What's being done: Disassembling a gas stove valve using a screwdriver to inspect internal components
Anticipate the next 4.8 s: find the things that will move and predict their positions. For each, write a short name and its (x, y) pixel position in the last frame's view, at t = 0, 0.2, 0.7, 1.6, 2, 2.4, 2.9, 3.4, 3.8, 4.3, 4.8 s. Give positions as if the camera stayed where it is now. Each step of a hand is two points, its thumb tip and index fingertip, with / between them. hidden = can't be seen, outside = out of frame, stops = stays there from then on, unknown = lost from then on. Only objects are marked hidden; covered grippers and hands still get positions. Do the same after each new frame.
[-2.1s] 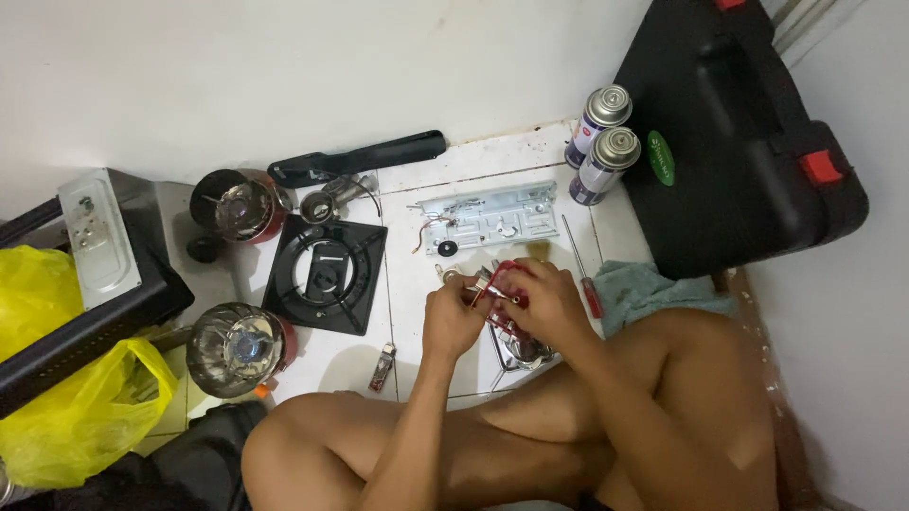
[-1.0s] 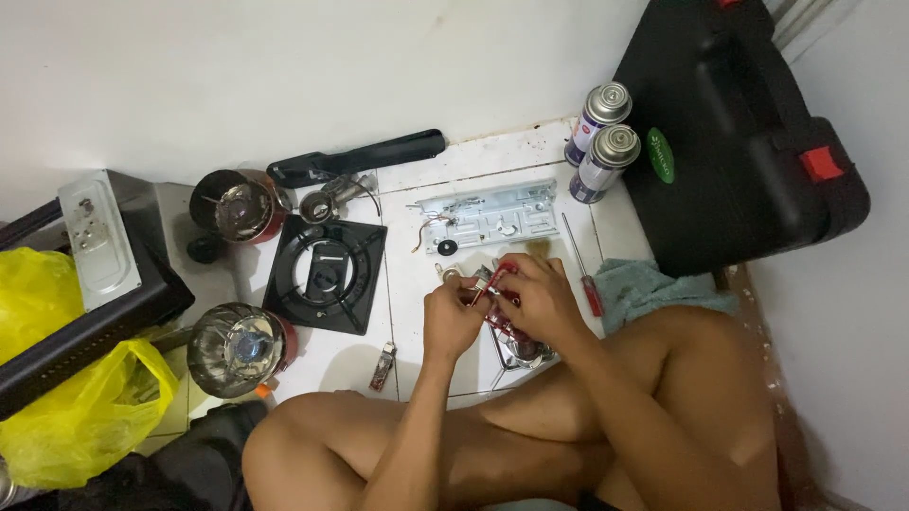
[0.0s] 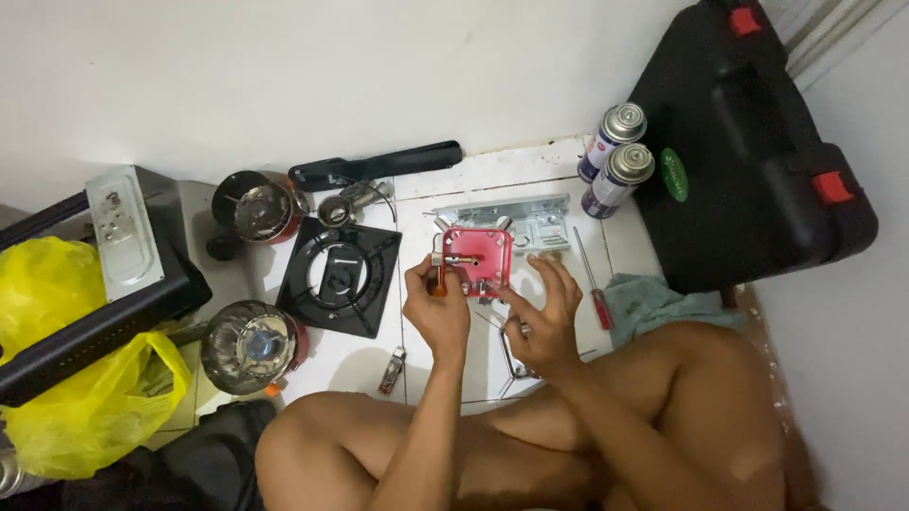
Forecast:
red square stove base with metal valve and orange igniter: (477, 261) (478, 261) (472, 261) (499, 259) (481, 250) (497, 260) (522, 288) (513, 300) stops
left hand: (448, 276)/(434, 260) (448, 278)/(433, 262) (445, 276)/(426, 265) (462, 272)/(458, 257) (446, 266)/(442, 252) (463, 269)/(455, 253) (499, 287)/(493, 273) (484, 281)/(487, 289) stops
right hand: (516, 308)/(492, 289) (511, 310)/(485, 290) (505, 312)/(481, 291) (512, 301)/(533, 244) (572, 264)/(544, 252) (518, 274)/(525, 259) (512, 294)/(519, 280) (505, 304)/(509, 293) stops

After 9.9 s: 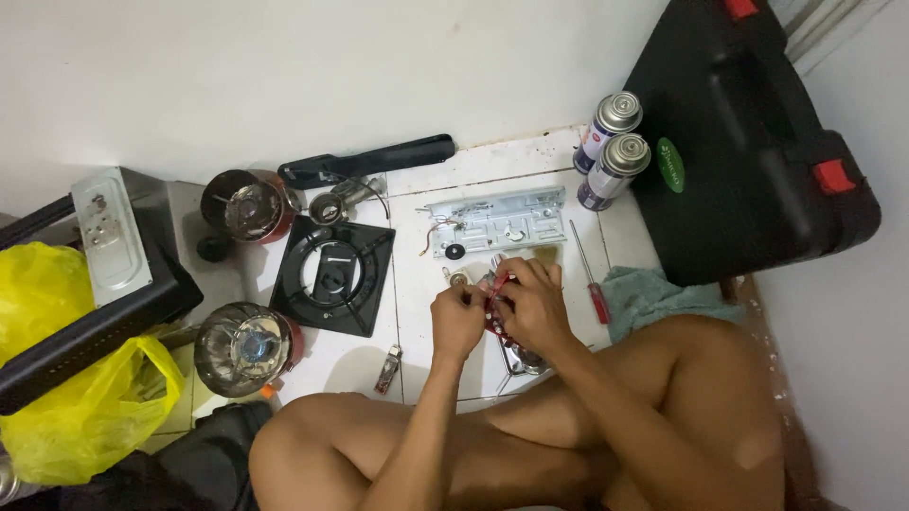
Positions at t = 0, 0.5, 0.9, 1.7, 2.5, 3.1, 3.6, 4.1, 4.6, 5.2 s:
left hand: (476, 292)/(485, 299) (472, 290)/(476, 297) (473, 291)/(474, 301) (481, 305)/(480, 297) (493, 300)/(484, 291) (474, 275)/(472, 270) (505, 315)/(499, 305) (507, 338)/(497, 333) (500, 321)/(491, 326) (494, 321)/(484, 326)
right hand: (497, 304)/(501, 304) (499, 315)/(508, 303) (492, 309)/(501, 304) (505, 301)/(509, 291) (500, 301)/(504, 295) (496, 302)/(503, 296) (494, 305)/(502, 298) (501, 328)/(502, 325) (486, 324)/(504, 309) (493, 305)/(498, 301)

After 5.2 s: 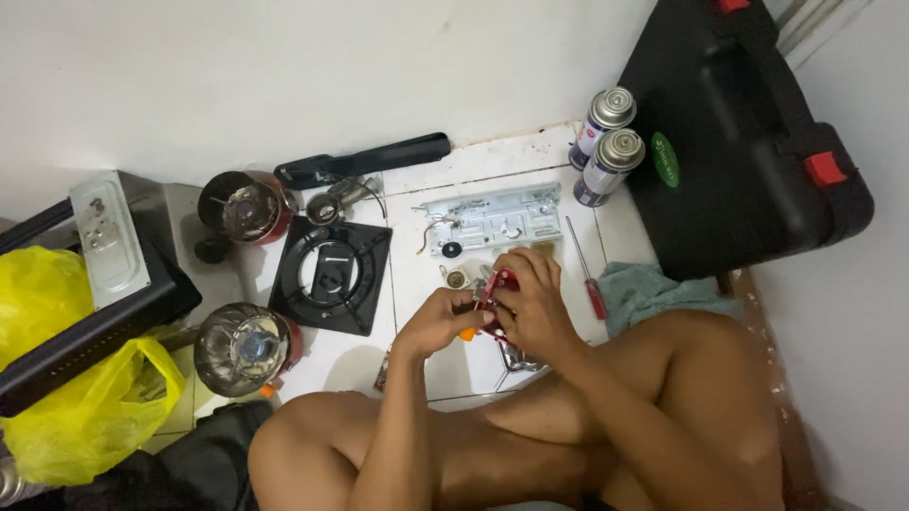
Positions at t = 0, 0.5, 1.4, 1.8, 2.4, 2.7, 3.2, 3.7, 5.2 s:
red square stove base with metal valve and orange igniter: (498, 305) (499, 306) (502, 312) (513, 314) (514, 317) (514, 316) (517, 315) (512, 309) (467, 318)
left hand: (490, 320)/(480, 326) (499, 330)/(490, 332) (471, 308)/(481, 303) (480, 300)/(479, 300) (480, 304)/(479, 303) (479, 302)/(478, 305) (483, 302)/(481, 304) (480, 299)/(479, 301) (446, 318)/(446, 312)
right hand: (488, 305)/(493, 300) (491, 314)/(496, 310) (521, 292)/(520, 246) (520, 291)/(511, 276) (513, 294)/(504, 281) (515, 294)/(506, 278) (517, 292)/(507, 277) (506, 307)/(509, 294) (464, 320)/(470, 322)

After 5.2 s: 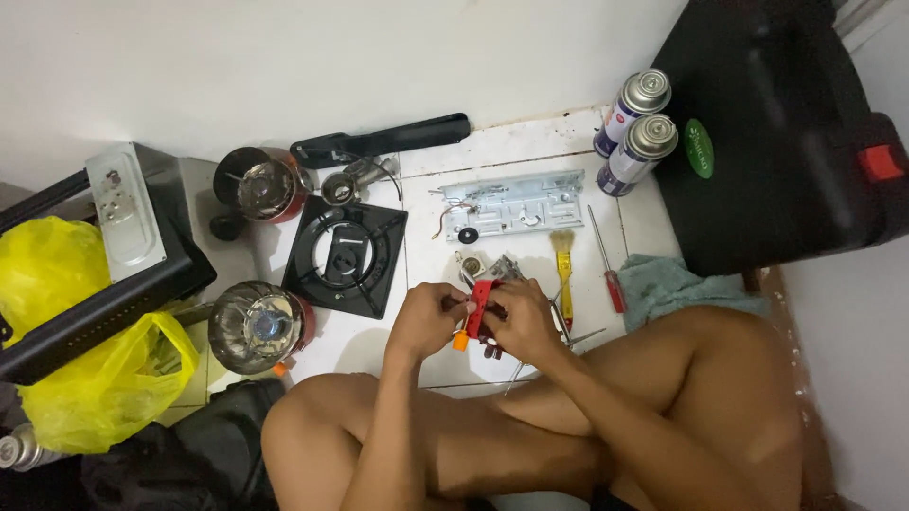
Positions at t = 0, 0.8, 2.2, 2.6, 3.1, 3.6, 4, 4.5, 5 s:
red square stove base with metal valve and orange igniter: (486, 311) (484, 313) (491, 304) (491, 303) (494, 306) (496, 310) (497, 317) (496, 308) (521, 251)
left hand: (464, 311)/(464, 304) (458, 315)/(460, 316) (463, 296)/(464, 310) (464, 295)/(468, 304) (494, 319)/(486, 323) (496, 332)/(494, 331) (496, 339)/(496, 337) (486, 322)/(492, 305) (520, 293)/(498, 253)
right hand: (482, 312)/(488, 315) (477, 316)/(485, 318) (487, 306)/(486, 302) (489, 308)/(491, 303) (488, 317)/(498, 305) (492, 314)/(501, 315) (494, 321)/(502, 325) (493, 313)/(483, 291) (557, 245)/(547, 228)

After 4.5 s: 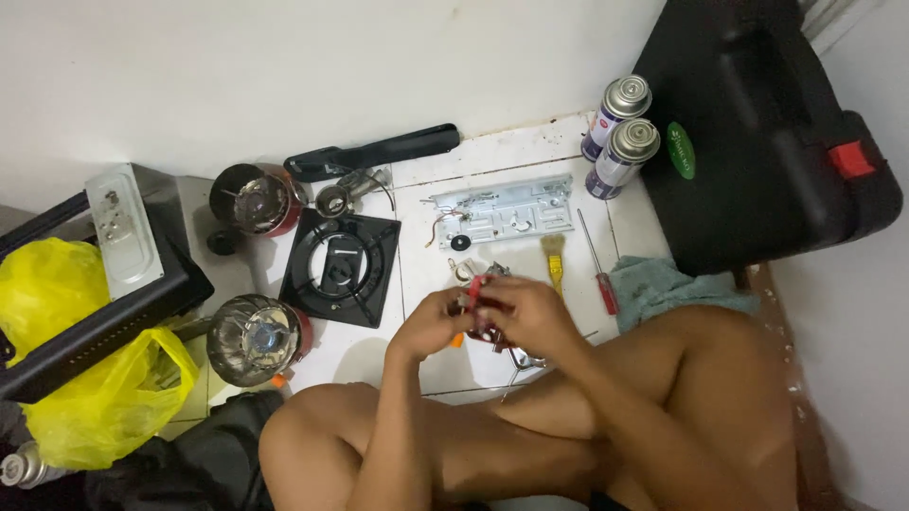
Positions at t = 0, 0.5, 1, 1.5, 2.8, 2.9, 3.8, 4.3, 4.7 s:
red square stove base with metal valve and orange igniter: (486, 309) (509, 253) (485, 265) (472, 257) (477, 258) stops
left hand: (476, 324)/(482, 307) (509, 294)/(487, 256) (468, 267)/(473, 271) (477, 267)/(462, 257) (480, 270)/(464, 259) (481, 271)/(466, 261) (481, 271)/(466, 266) (482, 272)/(464, 262) (494, 278)/(469, 268)
right hand: (483, 315)/(472, 293) (544, 246)/(534, 229) (538, 251)/(533, 247) (501, 286)/(492, 288) (506, 290)/(498, 299) (509, 286)/(496, 299) (505, 288)/(497, 300) (510, 285)/(503, 299) (513, 280)/(499, 295)

